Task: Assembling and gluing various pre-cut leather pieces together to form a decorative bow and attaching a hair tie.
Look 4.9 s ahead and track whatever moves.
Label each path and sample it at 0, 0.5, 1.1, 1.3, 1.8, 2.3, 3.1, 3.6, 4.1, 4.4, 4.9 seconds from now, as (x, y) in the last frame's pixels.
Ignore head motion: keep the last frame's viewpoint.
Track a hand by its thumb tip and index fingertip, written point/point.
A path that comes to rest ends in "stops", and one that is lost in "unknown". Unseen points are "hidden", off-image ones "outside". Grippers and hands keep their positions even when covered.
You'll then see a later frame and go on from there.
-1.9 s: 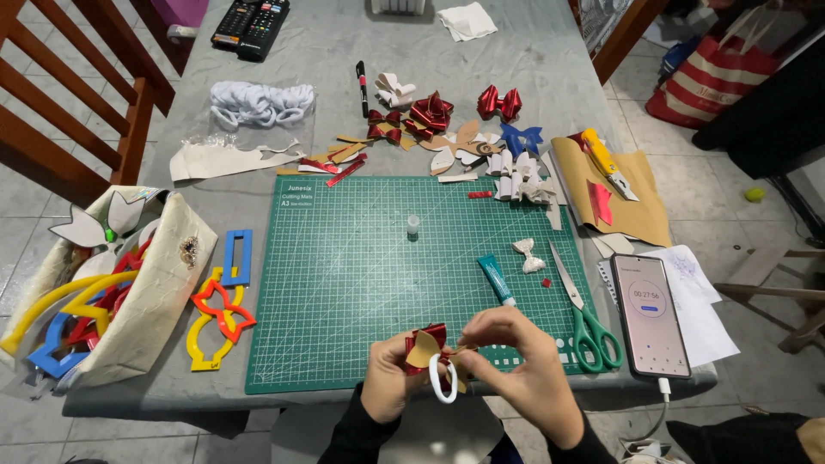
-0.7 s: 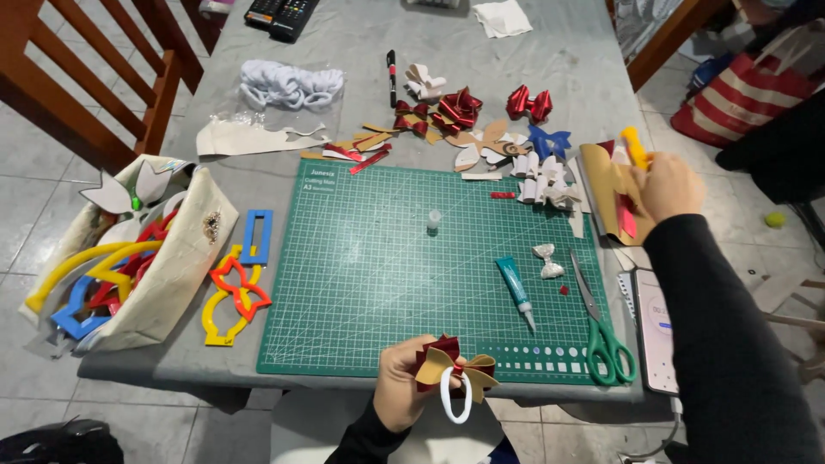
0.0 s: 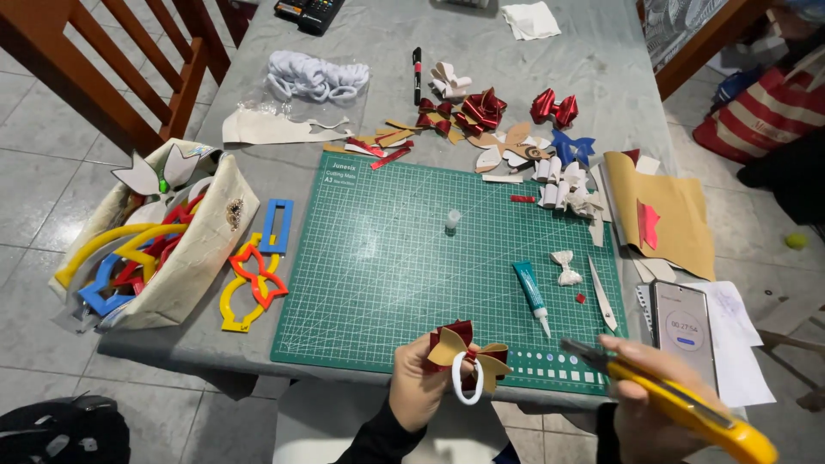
red and gold bow with white hair tie: (468, 357) (469, 357) (473, 356) (476, 356) (473, 367) (468, 371) (476, 376) (478, 378) (478, 385) stops
yellow utility knife: (670, 400) (553, 382) (542, 369) (546, 370) (651, 387) (644, 410) (529, 425) (529, 425) (517, 430) (519, 435) (519, 438)
left hand: (471, 362)/(469, 363) (477, 364)/(478, 351) (484, 371)/(482, 351) (484, 372)/(483, 350) (481, 374)/(478, 359) (469, 379)/(475, 362) (483, 385)/(484, 363) (485, 390)/(482, 375) (481, 390)/(481, 378) (481, 393)/(483, 379) (482, 397)/(484, 379)
right hand: (627, 376)/(625, 347) (497, 377)/(500, 361) (492, 364)/(497, 355) (492, 366)/(496, 357) (620, 395)/(654, 348) (653, 413)/(620, 362) (544, 455)/(534, 423) (535, 450)/(532, 423) (530, 462)/(525, 437) (535, 462)/(526, 445) (538, 452)/(526, 426)

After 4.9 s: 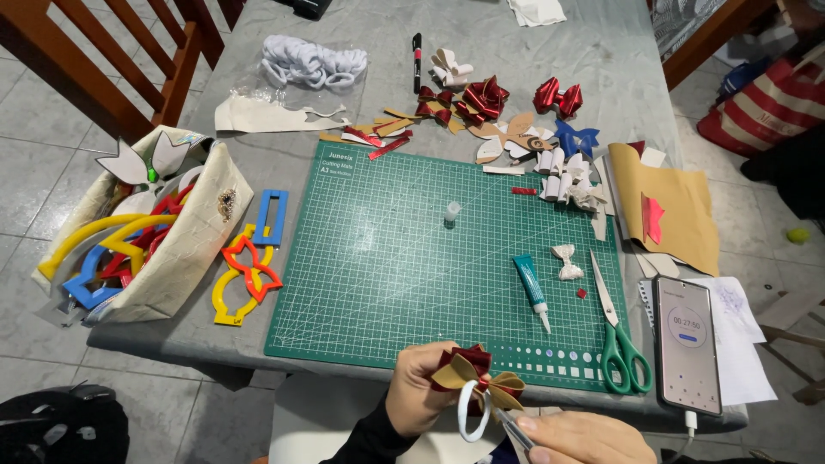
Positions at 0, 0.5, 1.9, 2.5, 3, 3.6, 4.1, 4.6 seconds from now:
red and gold bow with white hair tie: (477, 383) (480, 386) (480, 390) (482, 386) (482, 383) (477, 380) (470, 377) (468, 365)
yellow utility knife: (518, 437) (518, 444) (514, 447) (558, 448) (568, 414) (553, 407) (543, 414) (546, 413)
left hand: (481, 392)/(483, 374) (483, 391)/(485, 376) (482, 397)/(486, 380) (487, 394)/(488, 377) (489, 393)/(490, 374) (481, 387)/(484, 371) (484, 388)/(474, 379) (481, 375)/(480, 360)
right hand: (537, 447)/(525, 422) (532, 454)/(523, 436) outside/(515, 435) (575, 463)/(564, 436) (513, 392)/(519, 381) (494, 386)/(503, 373) (480, 388)/(489, 383) (489, 377)/(488, 372)

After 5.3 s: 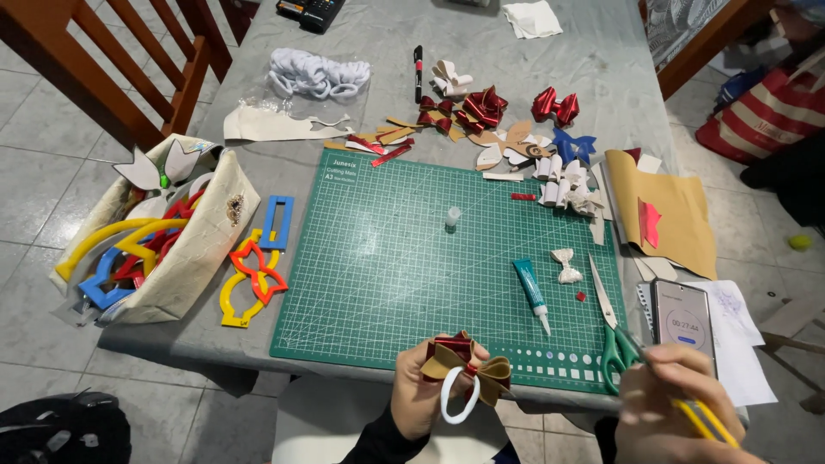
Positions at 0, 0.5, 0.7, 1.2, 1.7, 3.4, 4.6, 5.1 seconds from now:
red and gold bow with white hair tie: (465, 369) (464, 378) (468, 383) (471, 386) (470, 385) (473, 390) (477, 369) (476, 376)
yellow utility knife: (683, 402) (550, 444) (528, 436) (520, 433) (517, 432) hidden (659, 220) (659, 220)
left hand: (471, 375)/(475, 358) (475, 384)/(476, 366) (481, 385)/(479, 372) (484, 385)/(482, 374) (482, 391)/(481, 375) (483, 394)/(481, 378) (479, 374)/(478, 356) (477, 374)/(480, 366)
right hand: (736, 449)/(654, 363) (618, 463)/(577, 450) (556, 462)/(545, 437) (543, 457)/(538, 438) (540, 454)/(535, 438) (634, 463)/(598, 442) (544, 333)/(533, 308) (488, 381)/(496, 374)

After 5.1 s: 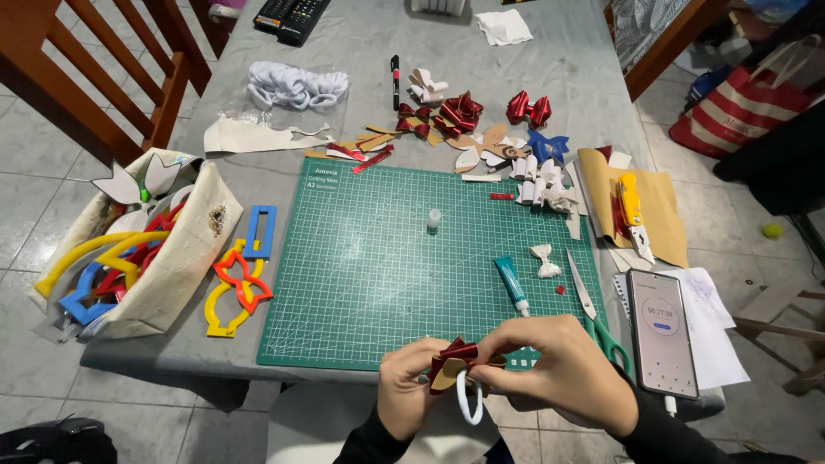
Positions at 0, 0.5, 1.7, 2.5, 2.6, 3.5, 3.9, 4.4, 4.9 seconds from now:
red and gold bow with white hair tie: (462, 370) (458, 365) (451, 371) (446, 399) (447, 399) (457, 406) (459, 408) stops
teal glue tube: (512, 285) (512, 285) (512, 285) (566, 362) (550, 364) (520, 371) stops
left hand: (463, 368)/(466, 361) (466, 369)/(465, 362) (454, 375)/(451, 362) (442, 387)/(440, 380) (443, 386)/(441, 380) (454, 392)/(450, 389) (456, 395)/(453, 389) stops
right hand: (473, 373)/(480, 366) (471, 375)/(477, 366) (514, 285)/(518, 268) (600, 358)/(601, 329) (600, 353)/(584, 339) (565, 350)/(552, 344) (564, 351)/(551, 346) (566, 351)/(551, 347) (572, 345)/(556, 343)

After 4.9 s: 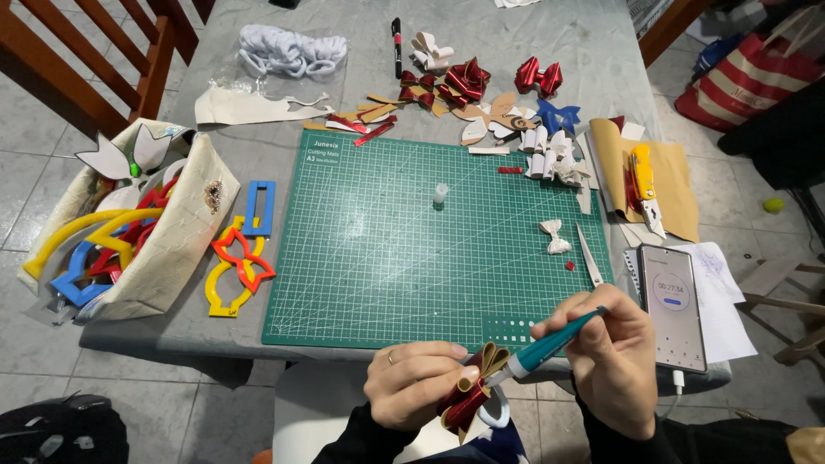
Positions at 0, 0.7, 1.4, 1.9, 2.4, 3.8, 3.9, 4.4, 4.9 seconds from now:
red and gold bow with white hair tie: (474, 389) (476, 391) (466, 349) (458, 334) stops
teal glue tube: (544, 347) (543, 349) (530, 264) (508, 264) stops
left hand: (471, 378)/(469, 371) (471, 375)/(469, 372) (476, 351)/(467, 343) (465, 340)/(460, 332) (467, 337)/(461, 311) (467, 332)/(466, 314) (467, 331)/(465, 309) (467, 341)/(471, 324) (465, 331)/(475, 316)
right hand: (590, 322)/(572, 319) (592, 323)/(573, 321) (525, 241)/(520, 228) (522, 267)/(507, 242) (473, 333)/(472, 322) (468, 337)/(477, 320) (469, 335)/(477, 316) (469, 344)/(498, 326) (480, 348)/(499, 334)

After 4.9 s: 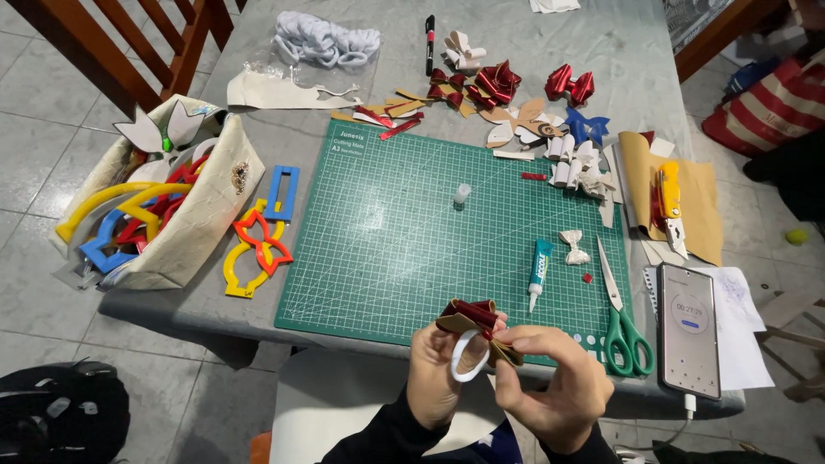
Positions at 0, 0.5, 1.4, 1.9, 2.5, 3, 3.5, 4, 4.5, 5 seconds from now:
red and gold bow with white hair tie: (477, 335) (473, 328) (434, 283) (434, 283) (437, 280) (431, 279) (437, 273) (412, 264) (402, 257) (395, 257)
teal glue tube: (539, 271) (539, 271) (524, 227) stops
small dark red bow: (446, 86) (446, 86) (446, 86) (446, 86) (446, 86) (446, 86) (446, 86) (446, 86) (450, 93) (462, 287)
left hand: (485, 337)/(494, 323) (476, 326)/(493, 324) (437, 283)/(453, 277) (433, 282)/(450, 277) (438, 281)/(449, 280) (432, 280)/(442, 276) (438, 271)/(452, 268) (413, 261)/(428, 258) (401, 254)/(418, 252) (394, 256)/(411, 252)
right hand: (500, 355)/(521, 343) (580, 325)/(582, 313) (525, 245)/(534, 235) (491, 288)/(491, 284) (483, 287)/(483, 285) (480, 288)/(479, 283) (474, 288)/(473, 283) (493, 179)/(492, 170) (458, 97)/(455, 89) (464, 284)/(466, 277)

